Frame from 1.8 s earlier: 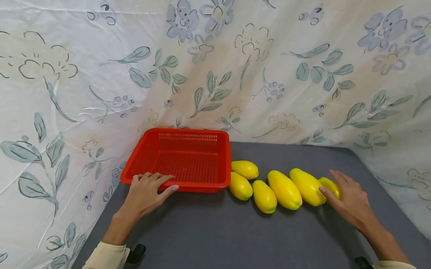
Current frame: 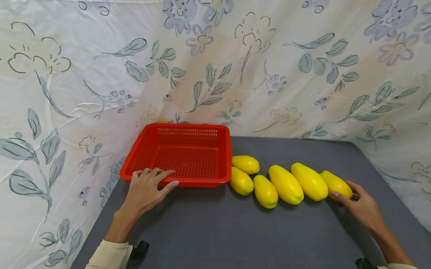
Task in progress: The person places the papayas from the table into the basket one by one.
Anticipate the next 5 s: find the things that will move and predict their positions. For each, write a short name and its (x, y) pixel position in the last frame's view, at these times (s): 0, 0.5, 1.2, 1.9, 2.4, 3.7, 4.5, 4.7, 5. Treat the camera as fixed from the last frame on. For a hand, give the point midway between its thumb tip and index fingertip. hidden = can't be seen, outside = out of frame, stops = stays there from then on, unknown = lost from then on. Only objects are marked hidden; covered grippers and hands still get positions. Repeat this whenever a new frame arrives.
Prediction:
small yellow papaya: (336, 185) (340, 183) (331, 171) (308, 167) (291, 166) (257, 170) (238, 167) (235, 167) (230, 166)
right hand: (345, 186) (351, 184) (340, 172) (317, 169) (299, 166) (265, 172) (246, 169) (242, 168) (237, 167)

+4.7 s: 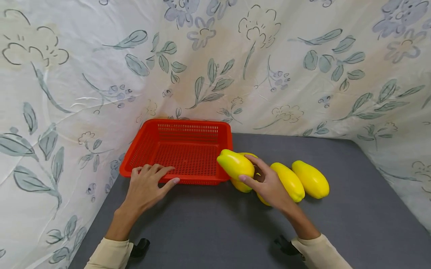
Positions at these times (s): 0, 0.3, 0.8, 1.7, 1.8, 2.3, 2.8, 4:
small yellow papaya: (236, 165) (231, 164) (155, 160) stops
right hand: (243, 166) (239, 166) (235, 163) (255, 166) (258, 166) (268, 167) (281, 166) (310, 167)

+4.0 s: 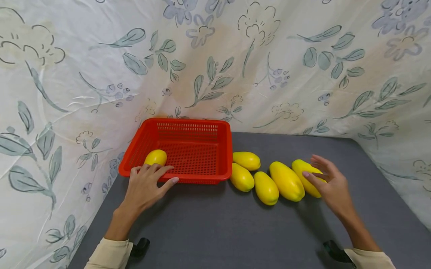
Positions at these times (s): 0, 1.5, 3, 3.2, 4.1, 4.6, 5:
large yellow papaya: (308, 178) (309, 179) (314, 171) (310, 169) (293, 162) (283, 160) (275, 160)
right hand: (310, 164) (314, 173) (322, 168) (319, 167) (302, 159) (292, 157) (282, 156)

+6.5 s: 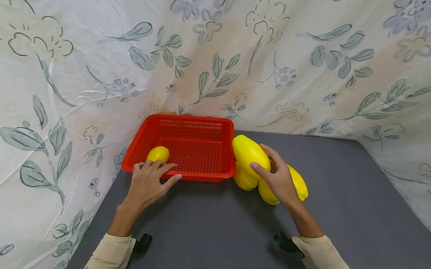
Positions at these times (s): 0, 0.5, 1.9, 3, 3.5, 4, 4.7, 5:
large yellow papaya: (251, 156) (243, 154) (172, 145) stops
right hand: (259, 154) (250, 151) (270, 156) (280, 159) (284, 161) (288, 162) (293, 168) (294, 170)

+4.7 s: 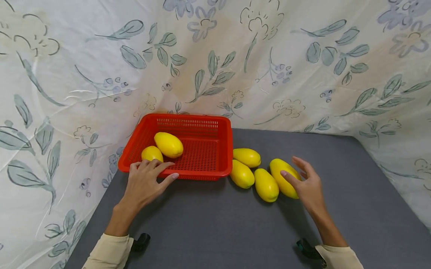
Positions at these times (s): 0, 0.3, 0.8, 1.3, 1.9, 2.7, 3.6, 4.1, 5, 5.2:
large yellow papaya: (286, 179) (286, 179) (286, 176) (287, 176) (288, 176) (288, 170) (281, 163) (274, 159) (254, 159) (250, 159)
right hand: (290, 164) (291, 166) (290, 170) (290, 171) (292, 170) (295, 165) (288, 158) (280, 155) (260, 154) (255, 153)

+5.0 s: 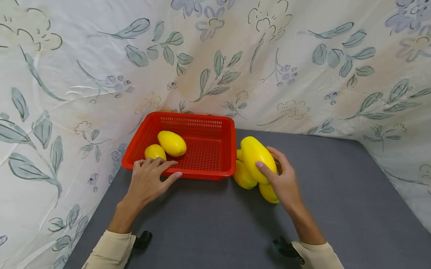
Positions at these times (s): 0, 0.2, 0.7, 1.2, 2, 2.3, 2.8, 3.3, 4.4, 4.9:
large yellow papaya: (259, 160) (254, 160) (248, 156) (231, 150) (188, 159) stops
right hand: (264, 155) (260, 154) (254, 150) (251, 149) (260, 157) (263, 158) (268, 160) (270, 164) (271, 175) (271, 179)

